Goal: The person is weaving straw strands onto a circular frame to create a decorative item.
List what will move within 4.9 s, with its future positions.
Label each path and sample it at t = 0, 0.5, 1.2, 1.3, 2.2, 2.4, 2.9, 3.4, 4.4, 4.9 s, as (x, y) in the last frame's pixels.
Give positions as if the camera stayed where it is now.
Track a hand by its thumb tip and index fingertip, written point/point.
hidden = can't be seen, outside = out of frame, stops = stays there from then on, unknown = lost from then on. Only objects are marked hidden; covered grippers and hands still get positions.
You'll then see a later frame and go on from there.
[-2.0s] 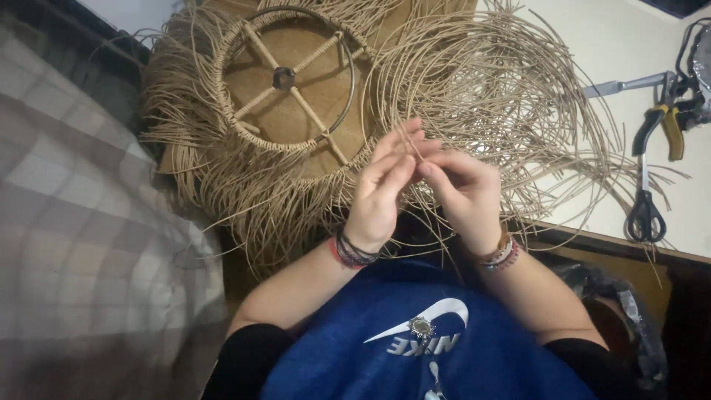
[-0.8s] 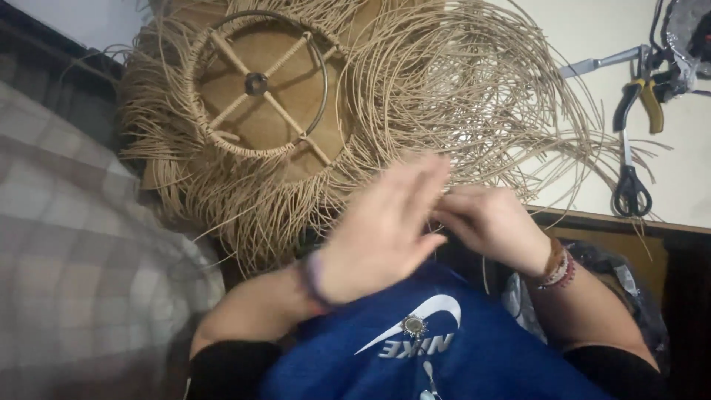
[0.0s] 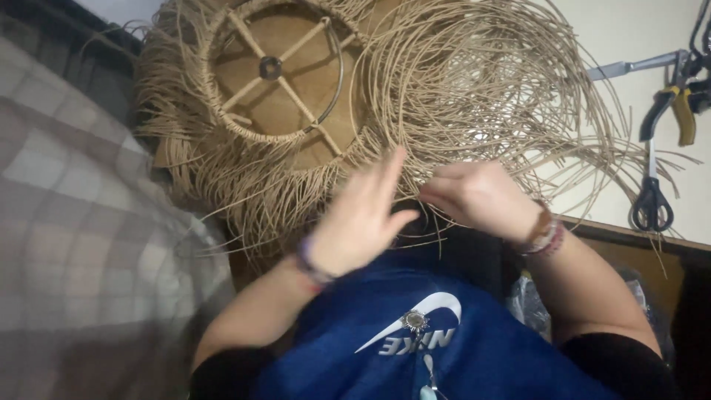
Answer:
tan straw strands: (411, 198) (400, 191) (349, 186) (332, 162) (334, 171) (325, 152) (313, 160) (267, 172) (302, 122) (323, 160)
left hand: (403, 216)/(395, 156) (368, 189)/(371, 189) (306, 195)/(301, 163) (302, 189)/(299, 173) (339, 188)/(339, 196) (311, 140)/(316, 144) (238, 117)/(247, 87) (191, 136)/(182, 132) (227, 62)/(237, 100) (339, 178)/(345, 195)
right hand: (429, 198)/(430, 192) (426, 200)/(425, 205) (386, 167)/(376, 168) (359, 145)/(350, 143) (334, 166)/(321, 162) (336, 162)/(336, 159) (329, 160)/(324, 161) (325, 152)/(315, 159) (332, 154)/(336, 159) (341, 199)/(338, 196)

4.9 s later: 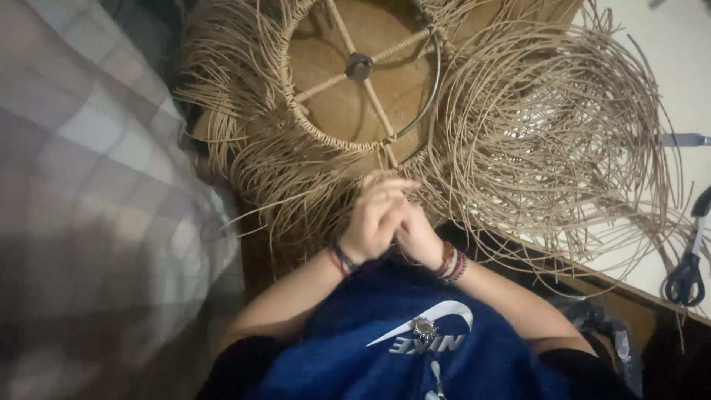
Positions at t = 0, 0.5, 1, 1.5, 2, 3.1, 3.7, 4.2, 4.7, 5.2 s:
tan straw strands: (382, 169) (378, 174) (312, 167) hidden hidden hidden hidden hidden hidden hidden
tan straw strands: hidden hidden hidden hidden (409, 145) (497, 229) (493, 222) (470, 209) (468, 226) (473, 231)
left hand: (408, 199)/(407, 216) (380, 197)/(369, 214) (299, 216)/(281, 216) (420, 196)/(417, 180) (392, 157)/(410, 170) (491, 128)/(515, 142) (494, 232)/(512, 244) (465, 201)/(482, 186) (482, 221)/(496, 216) (483, 237)/(494, 224)
right hand: (385, 210)/(380, 205) (388, 150)/(385, 138) (377, 146)/(371, 130) (455, 196)/(464, 182) (591, 209)/(599, 202) (530, 284)/(524, 288) (505, 172)/(479, 172) (475, 212)/(461, 224) (464, 233)/(454, 237) (471, 236)/(461, 239)

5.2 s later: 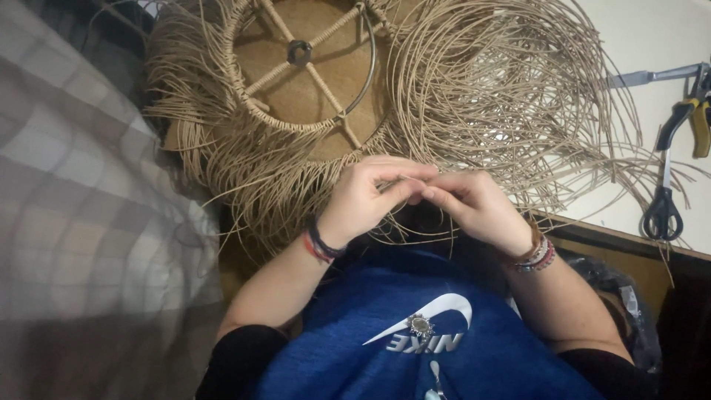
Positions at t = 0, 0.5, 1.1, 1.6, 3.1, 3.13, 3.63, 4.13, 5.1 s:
tan straw strands: (422, 184) (432, 195) (397, 189) (392, 174) (379, 178) (377, 174) (342, 145) (356, 154) (311, 95)
left hand: (426, 184)/(434, 171) (385, 161)/(330, 103) (318, 197)/(319, 202) (366, 187)/(368, 188) (348, 172)/(344, 141) (347, 172)/(347, 152) (350, 160)/(340, 155) (354, 167)/(353, 176) (294, 118)/(324, 119)
right hand: (425, 192)/(418, 197) (461, 211)/(465, 210) (484, 204)/(480, 200) (425, 175)/(425, 176) (429, 147)/(421, 150) (426, 141)/(419, 142) (333, 108)/(336, 107) (362, 136)/(354, 117) (344, 145)/(352, 162)

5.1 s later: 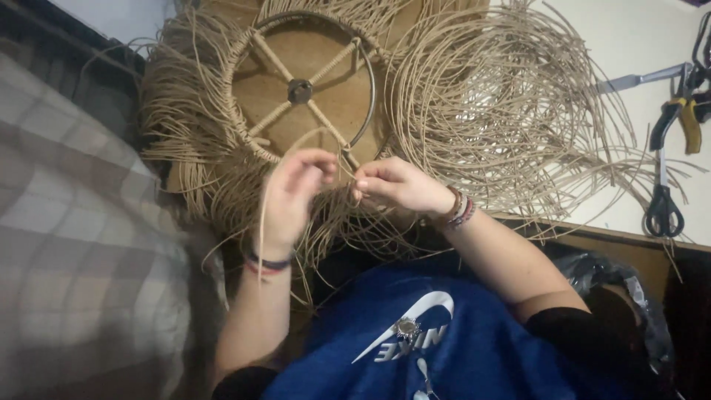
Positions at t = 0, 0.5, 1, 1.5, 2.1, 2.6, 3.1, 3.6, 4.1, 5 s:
tan straw strands: (317, 136) (327, 216) (282, 244) (311, 251) (339, 153) (338, 142) (362, 198) (321, 195) (281, 203) hidden
left hand: (303, 161)/(332, 157) (286, 262)/(295, 250) (362, 237)/(356, 232) (289, 155)/(282, 123) (282, 97)/(287, 137) (273, 81)/(281, 124) (376, 210)/(370, 207) (332, 216)/(330, 223) (276, 226)/(267, 238) (370, 117)/(390, 126)
right hand: (353, 181)/(362, 196) (355, 173)/(358, 188) (361, 160)/(373, 177) (358, 170)/(363, 184) (365, 174)/(367, 176) (370, 182)/(371, 184) (377, 224)/(376, 227) (343, 167)/(329, 145) (424, 147)/(435, 144) (579, 145)/(573, 154)

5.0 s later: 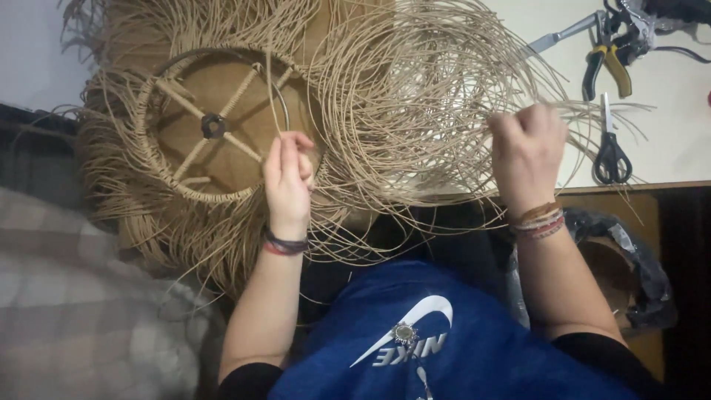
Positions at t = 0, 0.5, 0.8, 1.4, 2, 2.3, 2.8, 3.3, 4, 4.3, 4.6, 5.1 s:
tan straw strands: (278, 128) (416, 184) (410, 192) (405, 224) (455, 175) (420, 190) (398, 202) (366, 190) (355, 196) (361, 205) (371, 197) (397, 213)
left hand: (283, 139)/(306, 142) (396, 211)/(404, 224) (412, 187)/(421, 160) (380, 152)/(390, 164) (415, 190)/(417, 171) (417, 194)/(416, 172) (360, 170)/(373, 173) (353, 169)/(368, 162) (309, 165)/(342, 149) (327, 172)/(357, 154) (336, 183)/(305, 146) (351, 228)/(362, 222)
right hand: (496, 120)/(493, 129) (432, 152)/(433, 145) (420, 199)/(413, 196) (426, 249)/(427, 235) (452, 123)/(430, 130) (412, 146)/(391, 145) (418, 154)/(403, 171) (367, 201)/(364, 211) (386, 203)/(378, 204) (385, 215)/(376, 215) (403, 208)/(400, 205) (430, 214)/(427, 208)

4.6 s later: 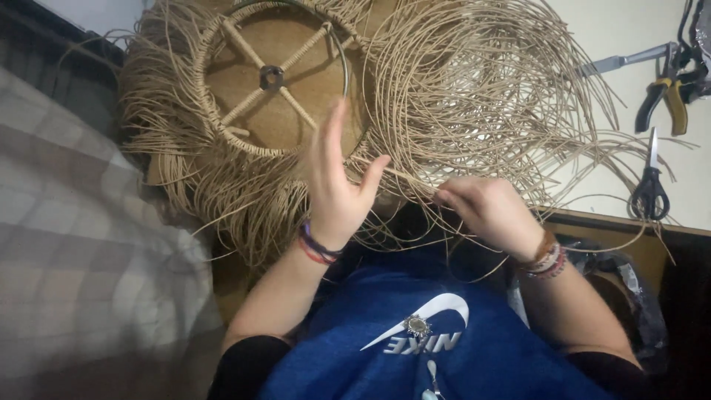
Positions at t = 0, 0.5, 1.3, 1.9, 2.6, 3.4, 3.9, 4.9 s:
tan straw strands: (411, 180) (440, 199) (400, 179) (367, 175) (357, 191) (308, 165) (318, 130) (324, 168)
left hand: (391, 155)/(371, 110) (392, 205)/(404, 200) (348, 194)/(355, 198) (305, 189)/(308, 201) (292, 213)/(308, 215) (321, 201)/(327, 188) (317, 175)/(327, 159) (336, 175)/(323, 177)
right hand: (442, 196)/(438, 193) (470, 207)/(468, 201) (455, 180)/(452, 181) (435, 176)/(430, 170) (423, 180)/(411, 173) (329, 152)/(327, 149) (330, 117)/(333, 115) (308, 136)/(318, 146)

